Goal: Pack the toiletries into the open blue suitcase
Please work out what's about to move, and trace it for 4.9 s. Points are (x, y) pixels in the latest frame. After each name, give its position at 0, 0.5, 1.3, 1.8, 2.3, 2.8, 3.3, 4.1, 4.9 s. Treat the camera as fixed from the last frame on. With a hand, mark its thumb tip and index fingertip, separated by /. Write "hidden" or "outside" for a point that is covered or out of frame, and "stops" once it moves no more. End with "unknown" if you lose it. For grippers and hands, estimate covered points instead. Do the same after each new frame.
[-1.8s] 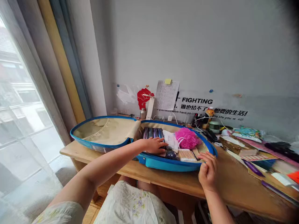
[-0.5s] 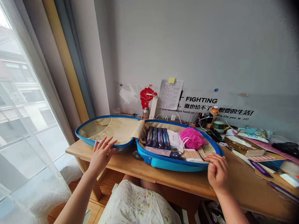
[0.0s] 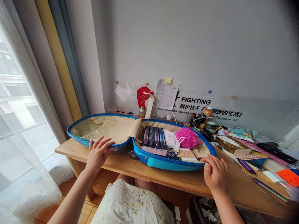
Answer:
open blue suitcase: (140, 138) (150, 139) (166, 142) stops
dark toothbrush multipack: (154, 139) (154, 139) (154, 139) (179, 144) (157, 132) (140, 122) (128, 129) stops
left hand: (111, 146)/(114, 143) (125, 149)/(129, 148) (132, 151)/(136, 144) (109, 140)/(112, 133) stops
right hand: (206, 164)/(201, 160) (227, 168)/(219, 165) (194, 145)/(197, 147) (191, 145)/(196, 146) unknown

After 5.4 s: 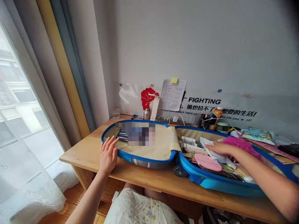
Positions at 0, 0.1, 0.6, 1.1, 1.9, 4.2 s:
white soft packet: (211, 147) (210, 145) (210, 146) (147, 132) (119, 144) (127, 144)
pink bath loofah: (241, 146) (241, 146) (241, 146) (241, 146) (241, 146) (221, 129)

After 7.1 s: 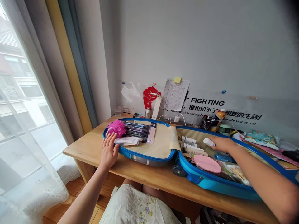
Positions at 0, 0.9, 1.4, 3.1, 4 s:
toothpaste tube: (213, 144) (131, 133) (128, 138) (134, 139) (134, 139)
blue handled toiletry item: (223, 157) (223, 157) (223, 157) (219, 157) (218, 149)
right hand: (210, 142)/(211, 142) (132, 136)/(130, 130) (128, 140)/(127, 136) (227, 157)/(219, 156) (221, 151)/(220, 148)

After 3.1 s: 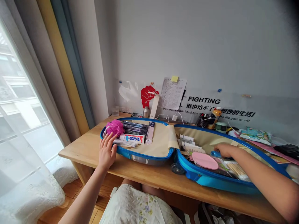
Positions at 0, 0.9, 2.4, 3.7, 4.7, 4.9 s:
blue handled toiletry item: (216, 154) (215, 146) (119, 138) (127, 139) (126, 139) (123, 139)
right hand: (223, 154)/(216, 153) (218, 148)/(216, 145) (120, 141)/(123, 136) (127, 131)/(122, 129) (125, 138)/(123, 137) (128, 142)/(126, 138)

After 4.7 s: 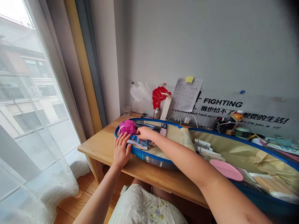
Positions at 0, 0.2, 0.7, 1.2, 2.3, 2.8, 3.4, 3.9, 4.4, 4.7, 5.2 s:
pink oval pad: (226, 170) (226, 170) (226, 170) (226, 170) (226, 170) (229, 171) (214, 138) (160, 147) (157, 151) (155, 150) (158, 149)
right hand: (138, 139)/(136, 137) (141, 142)/(138, 139) (139, 143)/(136, 137) (175, 131)/(172, 127) (223, 160)/(217, 154) (227, 163)/(215, 155) (221, 136)/(221, 134) (163, 141)/(160, 141) (154, 157)/(150, 155) (151, 156)/(149, 156) (178, 132)/(172, 132)

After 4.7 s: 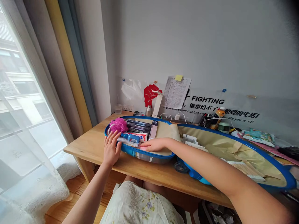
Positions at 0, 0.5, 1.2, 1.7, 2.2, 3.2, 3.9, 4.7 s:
slim pink and green packet: (206, 156) (206, 156) (202, 155) (198, 134) (160, 124) (154, 133) stops
right hand: (142, 152)/(140, 152) (167, 128)/(162, 128) (210, 157)/(206, 156) (204, 137)/(200, 135) (159, 122)/(159, 122) (152, 124)/(154, 124) (207, 159)/(202, 155) (211, 164)/(205, 160)

